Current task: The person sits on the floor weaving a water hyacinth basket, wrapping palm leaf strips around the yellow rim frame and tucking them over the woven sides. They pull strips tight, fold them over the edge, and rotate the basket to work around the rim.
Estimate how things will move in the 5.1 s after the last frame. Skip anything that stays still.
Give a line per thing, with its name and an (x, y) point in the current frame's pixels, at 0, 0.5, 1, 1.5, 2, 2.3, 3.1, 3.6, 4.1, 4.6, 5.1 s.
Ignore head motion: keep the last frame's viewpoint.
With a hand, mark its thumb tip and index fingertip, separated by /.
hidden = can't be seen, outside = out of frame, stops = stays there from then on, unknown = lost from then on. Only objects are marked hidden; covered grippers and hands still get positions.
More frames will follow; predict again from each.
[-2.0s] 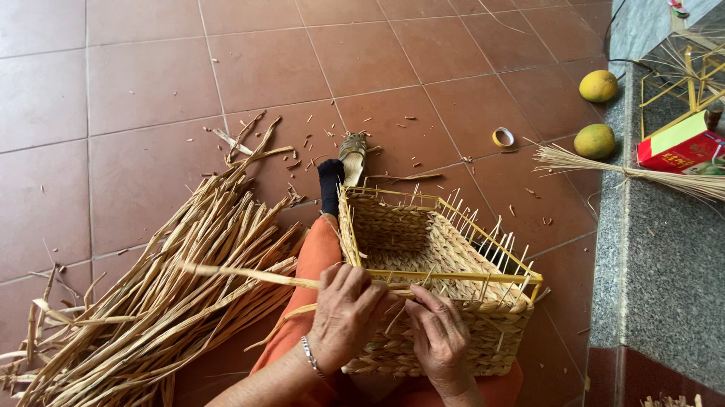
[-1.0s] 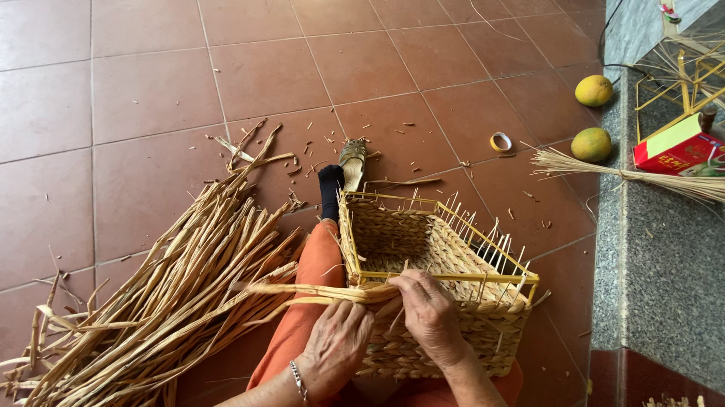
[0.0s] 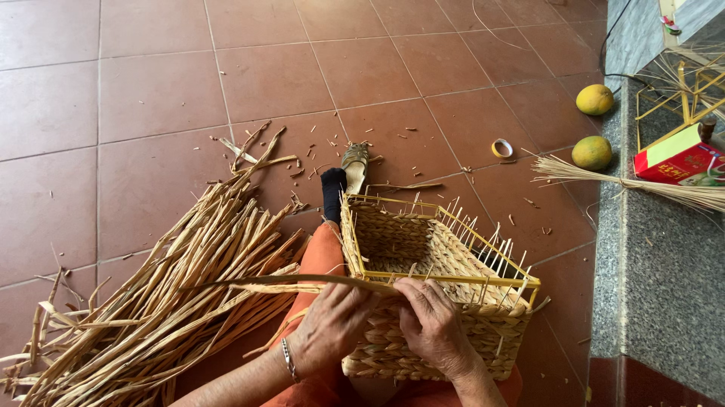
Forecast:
dried palm leaf strip: (300, 279) (369, 266) (297, 245) (322, 289) (328, 283) (243, 256) (406, 385) (356, 383) (393, 375) (407, 357) (365, 279)
tapered dried palm leaf strip: (283, 289) (290, 294) (275, 308) (259, 313) (251, 331) (303, 336) (278, 345) hidden hidden hidden (322, 323)
left hand: (364, 316)/(379, 293) (386, 294)/(395, 278) (364, 296)/(370, 273) (346, 294)/(347, 290) (341, 329)/(334, 322) (258, 276)/(267, 266) (365, 339)/(381, 309) (367, 278)/(375, 275) (362, 280)/(367, 280) (346, 265)/(350, 265) (306, 244)/(306, 245)
right hand: (404, 303)/(400, 287) (409, 291)/(405, 280) (392, 296)/(390, 288) (391, 282)/(396, 281) (392, 296)/(382, 283) (382, 301)/(379, 287) (394, 305)/(382, 282) (390, 309)/(375, 287) (400, 302)/(397, 307) (405, 301)/(414, 310) (405, 300)/(413, 307)

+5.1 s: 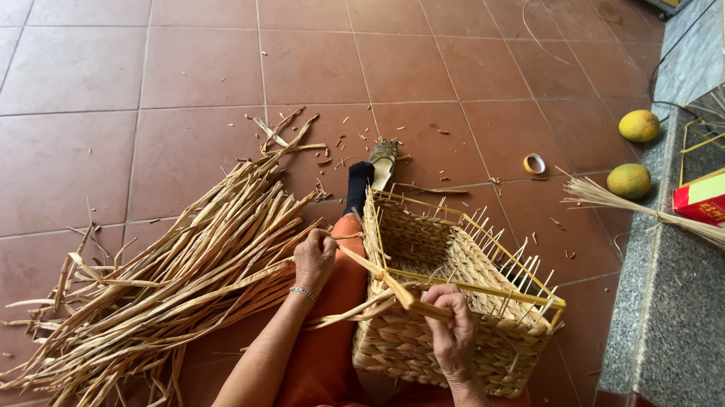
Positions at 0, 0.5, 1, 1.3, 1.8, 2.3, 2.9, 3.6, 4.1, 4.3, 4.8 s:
woven basket with yellow rim frame: (451, 292) (455, 290) (453, 288) (454, 290) (453, 291) (452, 292) (453, 294) (451, 286) (434, 285) (420, 272) (424, 272)
dried palm leaf strip: (385, 277) (375, 265) (320, 253) (358, 257) (364, 284) (330, 279) (379, 278) (459, 216) (533, 246) (513, 260) (489, 279)
tapered dried palm leaf strip: (346, 315) (348, 314) (325, 319) (325, 319) (325, 319) (275, 336) (359, 301) (444, 266) (471, 322) (468, 335) (494, 340)
left hand: (328, 234)/(328, 234) (319, 214)/(316, 216) (238, 218)/(237, 223) (340, 242)/(340, 232) (360, 289)/(349, 293) (379, 330)/(377, 285) (379, 278)/(373, 272) (339, 235)/(339, 222) (356, 212)/(345, 210) (352, 215)/(337, 197) (386, 242)/(395, 226)
right hand: (426, 304)/(433, 313) (416, 300)/(426, 308) (429, 302)/(427, 295) (449, 293)/(440, 280) (398, 279)/(395, 271) (394, 279)/(387, 267) (387, 281)/(393, 269) (543, 274)/(576, 281) (569, 309)/(580, 307) (530, 316)/(535, 311) (532, 323)/(537, 315)

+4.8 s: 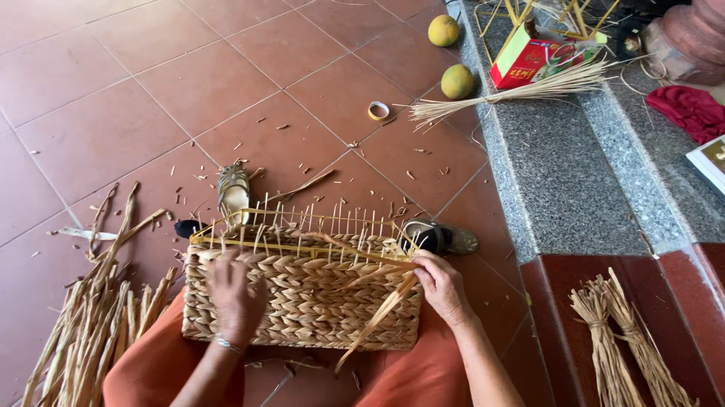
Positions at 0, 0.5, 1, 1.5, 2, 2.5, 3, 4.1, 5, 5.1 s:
dried palm leaf strip: (362, 252) (395, 211) (365, 250) (377, 265) (369, 262) (367, 253) (373, 260) (361, 264) (361, 250) (372, 249)
tapered dried palm leaf strip: (379, 314) (378, 310) (366, 344) (385, 314) (402, 285) hidden hidden (363, 280) (287, 298) (284, 305)
left hand: (255, 278)/(251, 260) (402, 264)/(400, 243) (400, 297)/(415, 274) (352, 282)/(359, 268) (382, 306)/(386, 288) (378, 289)/(399, 271) (402, 250)/(395, 251) (332, 277)/(336, 265) (377, 288)/(381, 262) (381, 268)/(377, 257)
right hand: (416, 267)/(416, 258) (421, 264)/(420, 257) (413, 260)/(411, 252) (408, 255)/(412, 251) (410, 257)/(404, 253) (408, 261)/(406, 253) (412, 259)/(408, 251) (395, 253)/(404, 247) (397, 258)/(395, 249) (400, 258)/(396, 249)

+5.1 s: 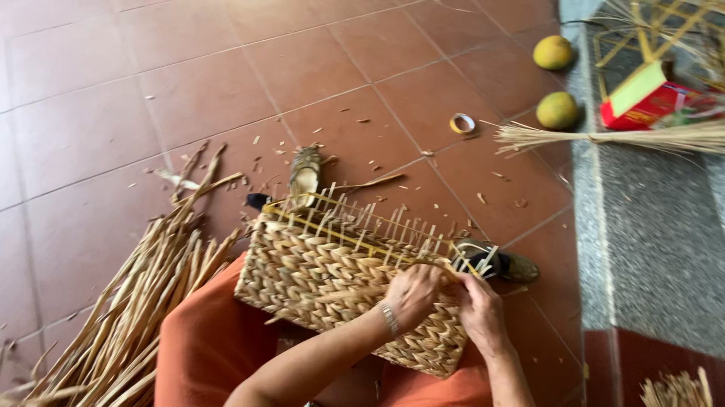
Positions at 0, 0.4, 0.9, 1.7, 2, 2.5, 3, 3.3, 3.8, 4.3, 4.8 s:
woven basket with yellow rim frame: (357, 288) (357, 286) (355, 284) (380, 277) (375, 269) (372, 281) (357, 282) stops
dried palm leaf strip: (431, 267) (426, 273) (413, 275) hidden hidden hidden hidden hidden hidden hidden hidden
tapered dried palm leaf strip: (334, 298) (376, 380) (403, 333) hidden hidden hidden (403, 327) (407, 325) (400, 336) (343, 298) (367, 258)
long pale-tipped palm leaf strip: hidden hidden hidden hidden hidden (177, 284) (293, 286) (302, 269) (297, 264) (295, 265) (280, 289)
left hand: (434, 289)/(433, 277) (429, 310)/(437, 300) (383, 279)/(393, 270) (175, 271)/(180, 267) (213, 297)/(219, 279) (232, 244)/(231, 236) (411, 283)/(409, 276) (432, 293)/(435, 281) (432, 288)/(437, 275) (416, 265)/(417, 260) (428, 272)/(425, 256)
right hand: (458, 285)/(457, 275) (446, 281)/(448, 271) (442, 279)/(444, 277) (469, 260)/(474, 258) (455, 253)/(459, 251) (464, 261)/(467, 257) (447, 289)/(447, 284) (446, 295)/(446, 293) (447, 275)/(449, 270) (440, 270)/(436, 259) (441, 276)/(441, 268)

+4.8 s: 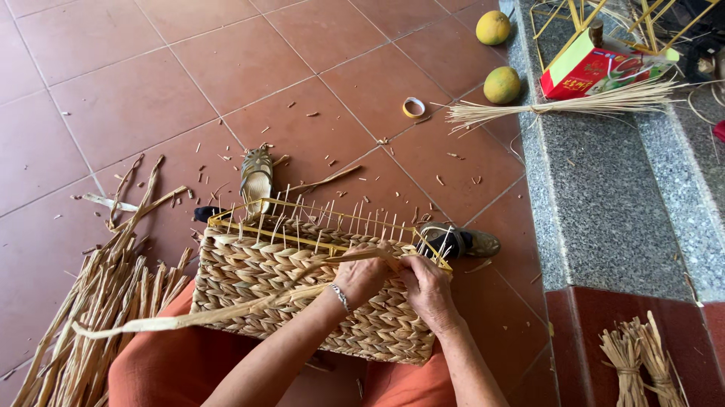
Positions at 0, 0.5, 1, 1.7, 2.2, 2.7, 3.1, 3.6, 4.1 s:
tapered dried palm leaf strip: (328, 262) (326, 258) (361, 275) (345, 269) hidden hidden hidden hidden hidden
long pale-tipped palm leaf strip: (238, 311) (241, 323) (235, 325) (232, 320) (201, 299) (260, 195) (273, 184) (293, 193) (272, 333)
left hand: (393, 266)/(388, 251) (384, 285)/(389, 281) (336, 282)/(344, 271) (337, 312)/(348, 284) (358, 302)/(374, 287) (354, 287)/(366, 256) (374, 254)/(370, 255) (381, 270)/(378, 264) (375, 293)/(379, 284)
right hand: (405, 269)/(404, 261) (394, 268)/(391, 262) (393, 261)/(395, 263) (391, 268)/(380, 258) (388, 273)/(383, 264) (394, 266)/(393, 261) (395, 267)/(394, 262) (394, 267)/(390, 261) (388, 260)/(385, 256)

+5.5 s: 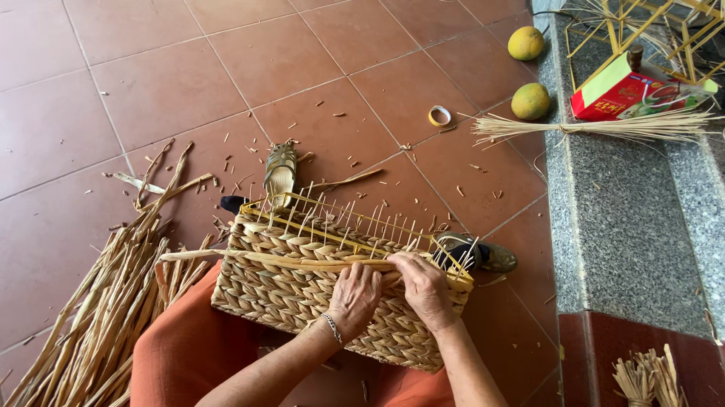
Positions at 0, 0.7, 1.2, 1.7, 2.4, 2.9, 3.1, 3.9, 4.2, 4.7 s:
woven basket with yellow rim frame: (340, 287) (340, 287) (341, 288) (342, 290) (346, 282) (350, 280) (353, 272) stops
long pale-tipped palm leaf strip: (278, 261) (277, 270) (263, 312) (262, 319) (279, 321) (311, 321) (330, 321) (334, 320) (327, 319) (324, 312)
left hand: (366, 300)/(371, 279) (374, 292)/(387, 284) (376, 277)/(385, 267) (355, 265)/(369, 239) (338, 268)/(328, 275) (137, 262)/(142, 263) (149, 292)/(156, 292) (148, 323)/(143, 313) (142, 299)/(135, 300) (191, 292)/(189, 287)
right hand: (398, 267)/(392, 259) (395, 265)/(398, 259) (393, 268)/(390, 258) (389, 271)/(387, 266) (389, 261)/(392, 257) (412, 262)/(415, 261) (423, 259)/(427, 259) (426, 251)/(428, 249) (418, 252)/(423, 251) (419, 257)/(424, 255)

